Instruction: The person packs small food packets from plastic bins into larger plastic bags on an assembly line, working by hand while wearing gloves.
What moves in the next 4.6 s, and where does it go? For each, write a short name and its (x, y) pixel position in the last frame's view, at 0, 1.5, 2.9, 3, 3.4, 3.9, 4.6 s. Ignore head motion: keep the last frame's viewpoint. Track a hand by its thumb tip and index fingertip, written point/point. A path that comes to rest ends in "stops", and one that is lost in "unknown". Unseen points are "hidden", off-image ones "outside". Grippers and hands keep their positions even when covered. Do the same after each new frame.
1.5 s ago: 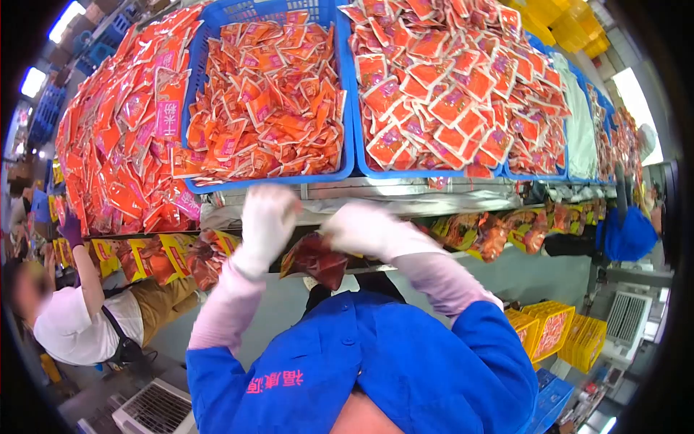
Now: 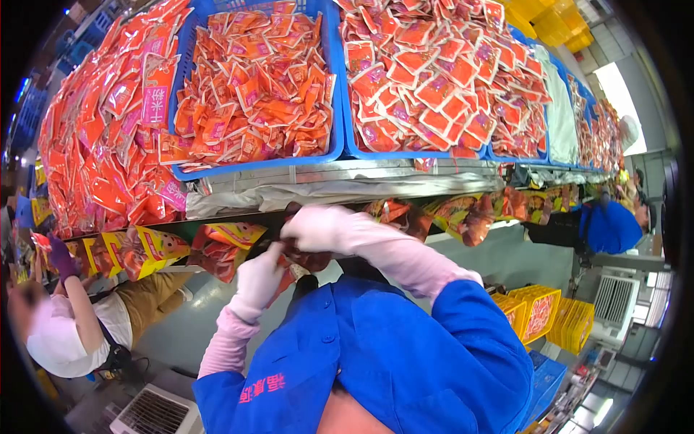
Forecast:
small orange packet: hidden hidden (308, 127) (308, 127) (318, 121) (194, 221) hidden
red and yellow plastic bag: hidden hidden (303, 223) (301, 223) (281, 245) (281, 245) hidden
red and yellow plastic bag: hidden hidden (372, 225) (372, 225) (344, 228) (233, 254) (207, 255)
red and yellow plastic bag: hidden hidden hidden hidden hidden (300, 238) (271, 224)
left hand: (283, 261)/(283, 247) (304, 252)/(302, 235) (293, 267)/(293, 268) (289, 267)/(287, 268) (315, 127)/(312, 114) (190, 228)/(189, 215) (276, 271)/(274, 269)
right hand: (304, 232)/(299, 227) (369, 190)/(369, 189) (298, 251)/(301, 250) (289, 249)/(294, 247) (327, 215)/(324, 215) (240, 255)/(242, 252) (289, 254)/(290, 253)

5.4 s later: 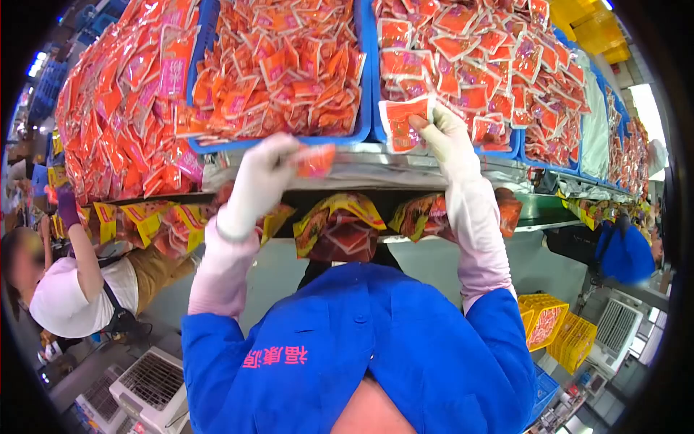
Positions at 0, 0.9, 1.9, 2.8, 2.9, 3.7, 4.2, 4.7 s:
small orange packet: hidden hidden hidden (315, 106) (313, 161) hidden hidden hidden
red packet with white edges: hidden hidden hidden (419, 84) (396, 114) hidden hidden hidden
bunch of orange packets: (282, 43) (282, 43) (282, 43) (282, 43) (282, 43) (282, 43) (287, 6) (301, 58)
red and yellow plastic bag: hidden hidden (322, 218) (279, 224) (279, 224) hidden hidden hidden
red and yellow plastic bag: hidden hidden (353, 227) (353, 227) (353, 227) (233, 215) hidden hidden
left hand: (300, 161)/(307, 157) (304, 176)/(298, 170) (320, 263)/(305, 255) (309, 96)/(307, 92) (302, 147)/(304, 140) (260, 227)/(259, 212) outside (277, 28)/(276, 24)
right hand: (407, 122)/(403, 117) (381, 134)/(381, 125) (330, 253)/(328, 244) (429, 71)/(416, 73) (399, 108)/(389, 105) (280, 180)/(268, 164) outside (298, 31)/(313, 34)

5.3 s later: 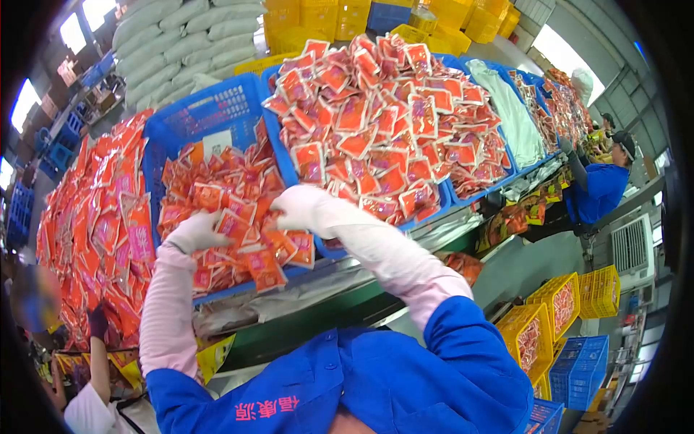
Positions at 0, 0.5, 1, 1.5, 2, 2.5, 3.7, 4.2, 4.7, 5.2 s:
bunch of orange packets: (247, 222) (233, 228) stops
bunch of red packets with white edges: (358, 98) (336, 84) (360, 158) (375, 179) (365, 167) stops
small orange packet: hidden hidden hidden hidden hidden (264, 272) (264, 272) (305, 316) hidden hidden
red and yellow plastic bag: hidden hidden (403, 283) (403, 283) (403, 283) (403, 283) (255, 354) (228, 369) stops
red and yellow plastic bag: hidden hidden hidden hidden hidden hidden (353, 340) (353, 340) (326, 315) (310, 335)
left hand: (231, 241)/(221, 219) (335, 97)/(316, 86) (354, 189)/(337, 167) (349, 232)/(338, 208) (296, 223)/(282, 202) (244, 240)/(228, 221) (278, 368)/(270, 363) (293, 326)/(298, 316) (325, 356)/(323, 355) (310, 254)/(294, 244)
right hand: (279, 230)/(279, 211) (344, 93)/(353, 77) (360, 188)/(370, 155) (424, 203)/(432, 186) (438, 178)/(440, 168) (349, 212)/(343, 201) (279, 352)/(273, 348) (368, 257)/(356, 248) (323, 336)/(325, 331) (383, 241)/(389, 233)

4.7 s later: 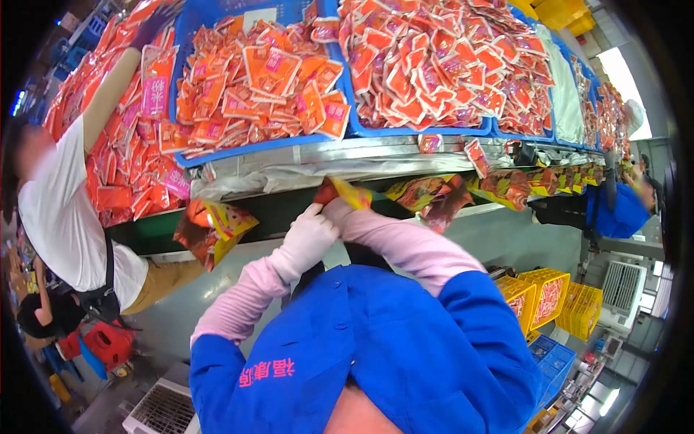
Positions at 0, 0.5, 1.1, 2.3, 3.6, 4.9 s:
small orange packet: (334, 115) (336, 110) (371, 203) hidden hidden hidden
red and yellow plastic bag: (342, 195) (320, 209) (320, 209) hidden hidden hidden
red and yellow plastic bag: hidden hidden hidden (296, 203) (218, 230) hidden
red and yellow plastic bag: hidden hidden hidden hidden (330, 196) (249, 226)
red and yellow plastic bag: hidden hidden hidden hidden (413, 201) (345, 220)
left hand: (330, 239)/(327, 238) (343, 121)/(328, 106) (347, 190)/(354, 181) (292, 253)/(289, 251) (322, 236)/(321, 237) (340, 229)/(336, 224)
right hand: (328, 225)/(330, 221) (416, 139)/(422, 135) (417, 150)/(429, 147) (306, 235)/(305, 232) (334, 233)/(336, 229) (363, 220)/(356, 212)

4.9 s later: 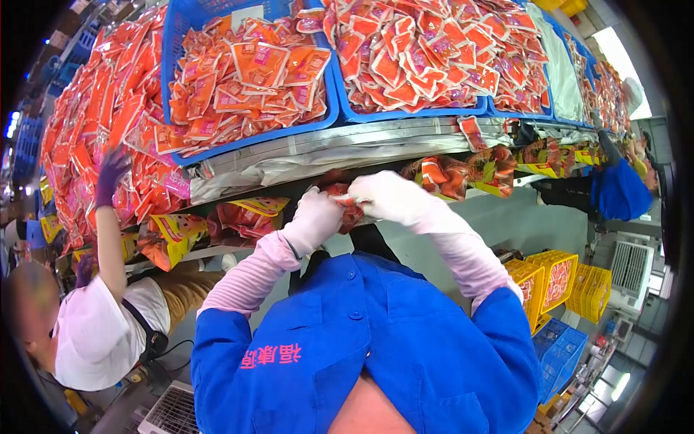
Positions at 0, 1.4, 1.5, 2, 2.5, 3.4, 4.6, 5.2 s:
red and yellow plastic bag: (343, 206) (249, 219) (249, 219) hidden hidden hidden hidden hidden
red and yellow plastic bag: hidden (355, 193) (351, 189) (313, 201) (313, 201) hidden hidden hidden
red and yellow plastic bag: hidden hidden hidden hidden hidden (312, 192) (245, 216) hidden
red and yellow plastic bag: hidden hidden hidden hidden hidden hidden (370, 170) (324, 191)
left hand: (339, 216)/(334, 212) (332, 220)/(329, 214) (327, 225)/(326, 224) (307, 57)/(297, 46) (280, 83)/(285, 72) (302, 240)/(300, 238) (360, 217)/(355, 216) (308, 94)/(299, 94)
right hand: (360, 205)/(352, 197) (356, 214)/(354, 210) (329, 217)/(329, 217) (406, 81)/(411, 58) (388, 55)/(392, 56) (311, 224)/(313, 225) (369, 207)/(372, 205) (375, 87)/(374, 80)

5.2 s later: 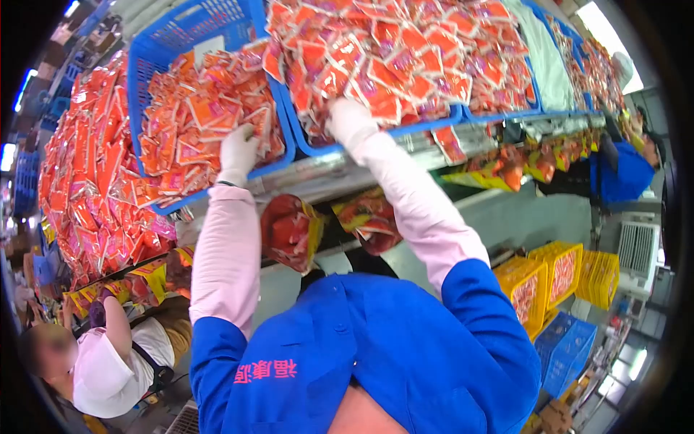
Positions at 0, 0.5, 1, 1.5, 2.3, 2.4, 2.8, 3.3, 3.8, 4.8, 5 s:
small orange packet: hidden hidden hidden hidden (251, 124) (245, 136) (274, 196) (264, 228) hidden hidden hidden
red packet with white edges: hidden hidden hidden hidden hidden hidden (378, 97) (308, 188) hidden hidden hidden
small orange packet: hidden hidden hidden hidden hidden hidden hidden (212, 109) (212, 109) (224, 116) (201, 136)
red and yellow plastic bag: (369, 219) (335, 244) (296, 239) (273, 232) hidden hidden hidden hidden hidden hidden hidden
red and yellow plastic bag: hidden hidden hidden hidden (385, 204) (385, 204) (385, 204) (385, 204) (299, 228) (230, 255) (230, 255)
red and yellow plastic bag: hidden hidden hidden hidden hidden hidden hidden hidden (396, 206) (339, 221) (318, 223)
left hand: (262, 135)/(255, 136) (334, 259)/(334, 251) (303, 258)/(303, 254) (275, 276)/(275, 272) (244, 132)/(241, 124) (238, 141)/(241, 129) (270, 201)/(271, 185) (257, 233)/(256, 218) (306, 256)/(307, 250) (217, 107)/(214, 105) (176, 135)/(182, 131)
right hand: (329, 116)/(330, 107) (351, 242)/(350, 239) (320, 228)/(320, 219) (287, 257)/(282, 254) (376, 77)/(379, 77) (385, 85)/(384, 83) (375, 97)/(377, 86) (318, 188)/(300, 179) (323, 263)/(324, 258) (331, 244)/(336, 238) (316, 247)/(316, 238)

